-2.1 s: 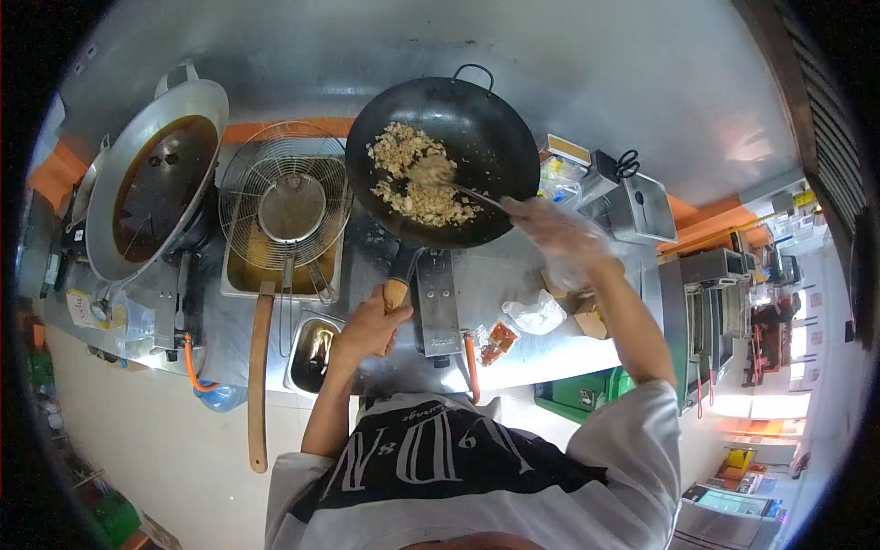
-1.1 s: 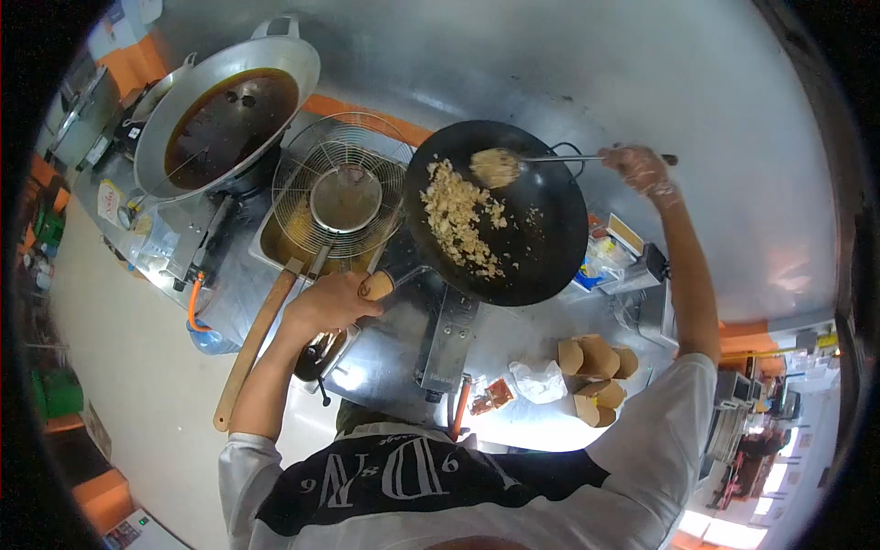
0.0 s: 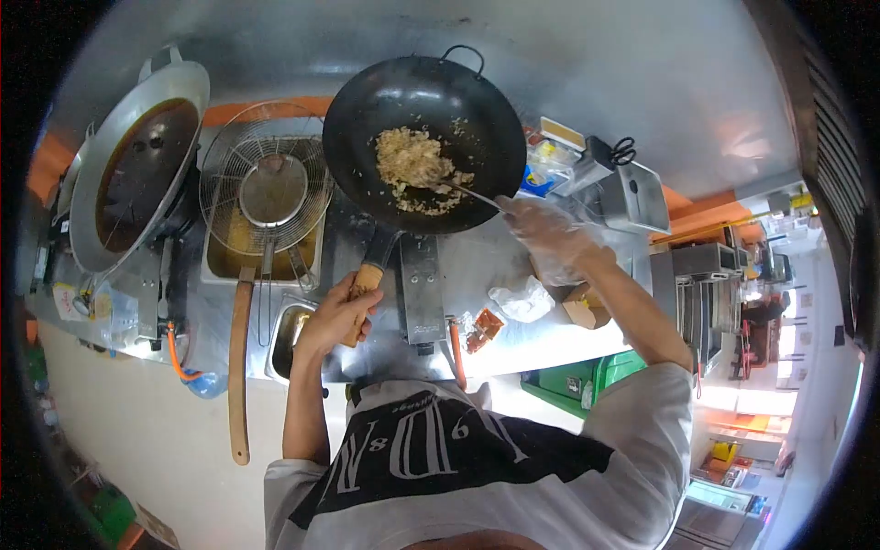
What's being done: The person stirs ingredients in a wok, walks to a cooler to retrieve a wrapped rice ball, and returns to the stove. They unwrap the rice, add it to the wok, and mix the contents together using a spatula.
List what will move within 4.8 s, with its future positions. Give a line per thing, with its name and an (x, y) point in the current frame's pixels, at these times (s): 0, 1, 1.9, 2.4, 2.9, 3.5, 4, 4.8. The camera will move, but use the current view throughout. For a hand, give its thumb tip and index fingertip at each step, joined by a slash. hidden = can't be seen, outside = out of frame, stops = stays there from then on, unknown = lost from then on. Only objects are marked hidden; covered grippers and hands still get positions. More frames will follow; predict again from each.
long metal spatula: (472, 194) (528, 151) (462, 153) (464, 177) (491, 158) (468, 133) (450, 171) (488, 134)
left hand: (381, 289)/(375, 281) (381, 289)/(379, 287) (351, 280)/(374, 290) (434, 355)/(439, 361) (428, 349)/(438, 354) (349, 312)/(369, 313) (386, 294)/(399, 290) (395, 286)/(394, 292)
right hand: (522, 222)/(511, 207) (583, 191)/(574, 163) (512, 168)/(500, 158) (513, 202)/(498, 192) (570, 155)/(557, 147) (514, 155)/(511, 154) (484, 197)/(471, 184) (550, 161)/(543, 146)

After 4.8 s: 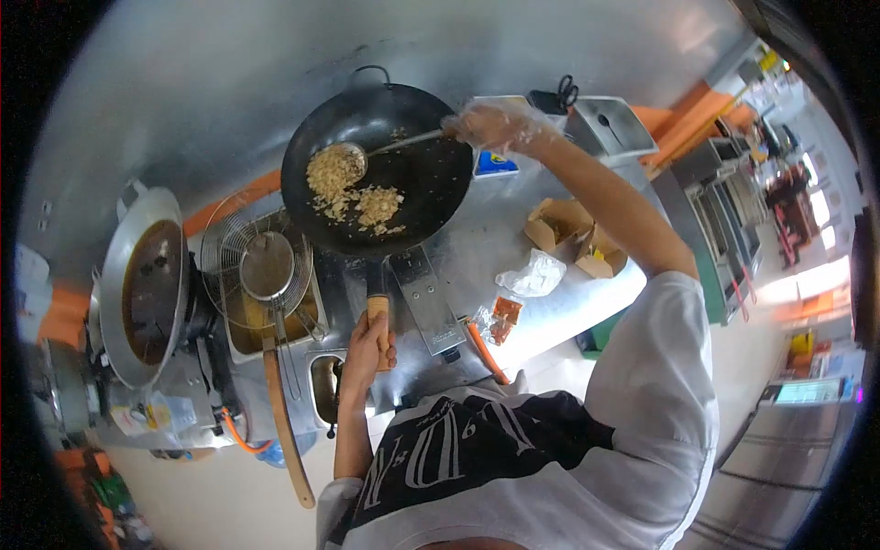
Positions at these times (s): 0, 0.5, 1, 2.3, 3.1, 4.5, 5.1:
black wok with wooden handle: (378, 168) (378, 169) (376, 173) (372, 176) (370, 174) (368, 175) (362, 179)
long metal spatula: (407, 142) (429, 186) (433, 207) (418, 210) (401, 198) (474, 125) (396, 112)
left hand: (382, 310)/(386, 315) (380, 312)/(384, 316) (372, 309)/(379, 310) (382, 314)/(385, 316) (358, 313)/(360, 316) (352, 312)/(356, 317) (325, 312)/(329, 312)
right hand: (474, 138)/(462, 127) (487, 196)/(477, 191) (500, 215)/(481, 203) (473, 232)/(453, 214) (462, 212)/(445, 206) (548, 127)/(540, 120) (460, 86)/(452, 77)

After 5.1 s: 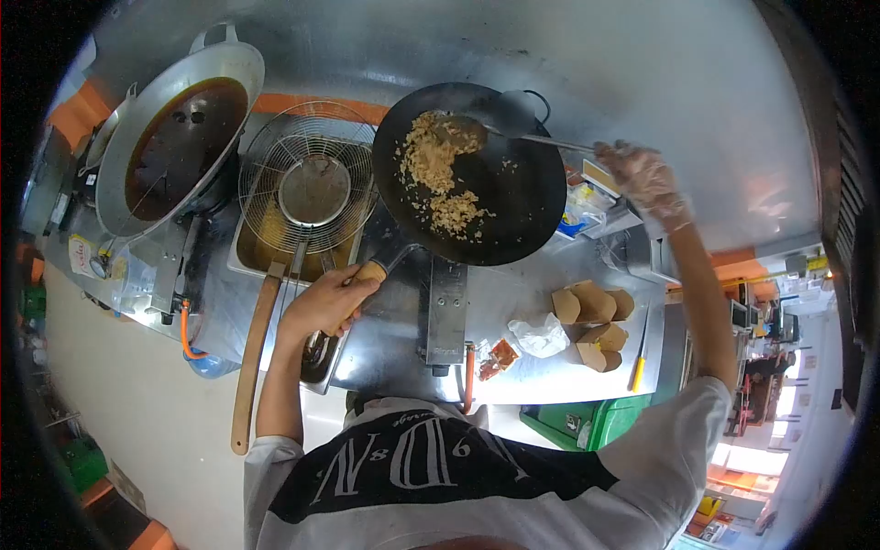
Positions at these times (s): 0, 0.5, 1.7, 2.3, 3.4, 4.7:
long metal spatula: (539, 139) (505, 90) (528, 244) (539, 197) (508, 232) (585, 201)
left hand: (376, 282)/(372, 280) (364, 266)/(359, 272) (416, 308)/(417, 309) (401, 289)/(396, 268) (426, 303)/(425, 308) (430, 311)/(430, 308)
right hand: (607, 158)/(605, 146) (563, 68)/(552, 59) (591, 273)/(574, 269) (588, 216)/(578, 213) (544, 270)/(537, 262) (622, 209)/(623, 195)

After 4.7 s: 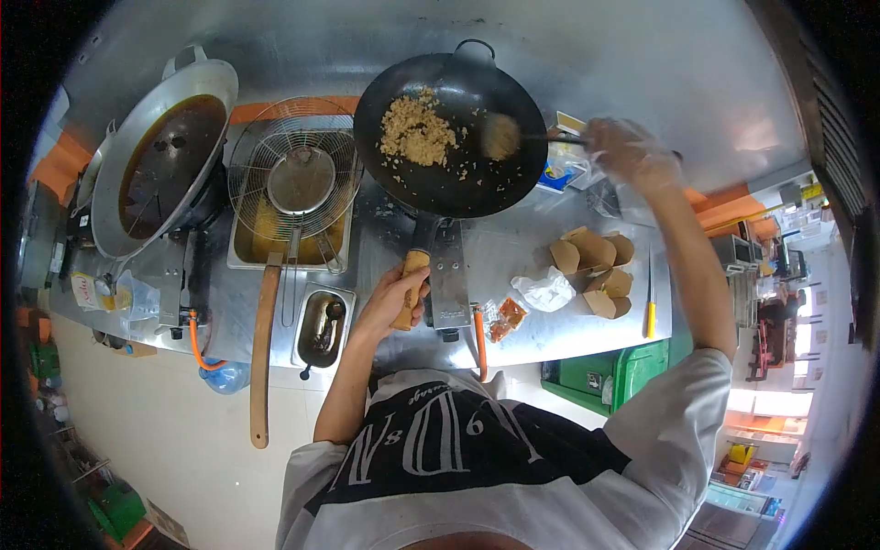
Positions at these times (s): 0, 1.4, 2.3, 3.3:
black wok with wooden handle: (451, 135) (462, 137) (465, 137) (470, 138)
long metal spatula: (557, 137) (511, 165) (515, 180) (510, 156)
right hand: (594, 138)/(592, 126) (543, 173)/(545, 167) (552, 196)/(551, 223) (542, 175)/(537, 191)

